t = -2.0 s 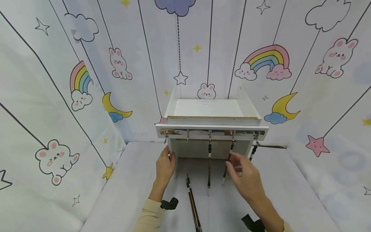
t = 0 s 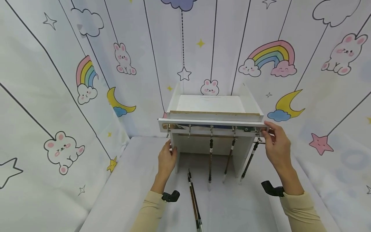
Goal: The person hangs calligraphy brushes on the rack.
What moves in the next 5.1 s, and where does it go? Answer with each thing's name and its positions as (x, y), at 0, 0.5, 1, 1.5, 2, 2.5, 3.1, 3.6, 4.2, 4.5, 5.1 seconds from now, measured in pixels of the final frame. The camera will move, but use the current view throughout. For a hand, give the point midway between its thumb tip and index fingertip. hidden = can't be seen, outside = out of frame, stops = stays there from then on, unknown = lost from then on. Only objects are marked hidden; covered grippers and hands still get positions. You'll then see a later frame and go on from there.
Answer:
reddish-brown calligraphy brush: (194, 204) (194, 204) (194, 204) (194, 204) (194, 204) (193, 203) (191, 203) (189, 200) (187, 191) (187, 187) (187, 179)
left hand: (175, 144) (174, 150) (177, 165) (189, 188) (191, 193) (192, 195) (192, 196) (191, 188) (190, 177) (191, 173) (193, 168)

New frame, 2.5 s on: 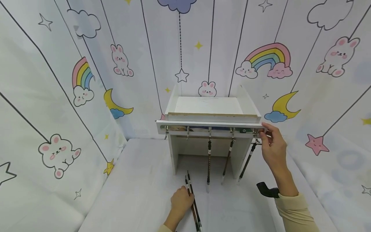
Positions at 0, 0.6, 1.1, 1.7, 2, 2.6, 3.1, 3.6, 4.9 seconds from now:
reddish-brown calligraphy brush: (192, 206) (190, 205) (187, 202) (186, 193) (185, 189) (186, 181) (186, 179) (185, 175) (184, 173)
left hand: (190, 197) (190, 198) (189, 190) (189, 179) (190, 175) (191, 169) (191, 166) (189, 163) (189, 160)

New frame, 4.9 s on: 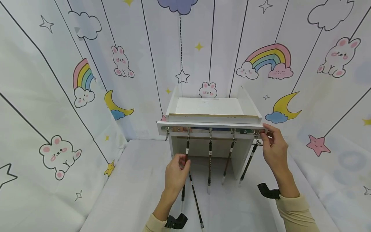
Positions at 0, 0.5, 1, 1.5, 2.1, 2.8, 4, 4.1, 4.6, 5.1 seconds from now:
reddish-brown calligraphy brush: (185, 174) (186, 168) (188, 164) (189, 161) stops
left hand: (189, 161) (190, 160) (191, 157) (191, 155) (190, 156) (191, 160) (194, 190) (195, 191) (196, 194) (196, 194)

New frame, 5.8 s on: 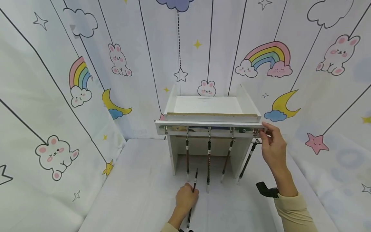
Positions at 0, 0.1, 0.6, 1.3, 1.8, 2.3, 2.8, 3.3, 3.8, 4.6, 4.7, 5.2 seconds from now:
black calligraphy brush: (192, 201) (192, 200) (192, 199) (193, 197) (193, 194) (190, 188) (182, 179) (174, 172) (172, 172) stops
left hand: (196, 193) (196, 192) (196, 189) (199, 187) (198, 184) (195, 179) (186, 172) (176, 167) (173, 166) stops

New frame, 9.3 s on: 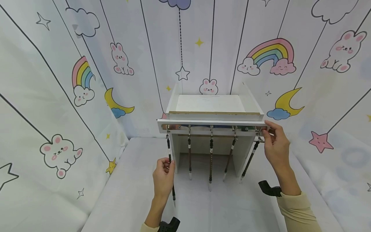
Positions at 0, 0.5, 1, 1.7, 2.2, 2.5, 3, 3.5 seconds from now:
black calligraphy brush: (172, 171) (171, 168) (171, 164) (170, 159) stops

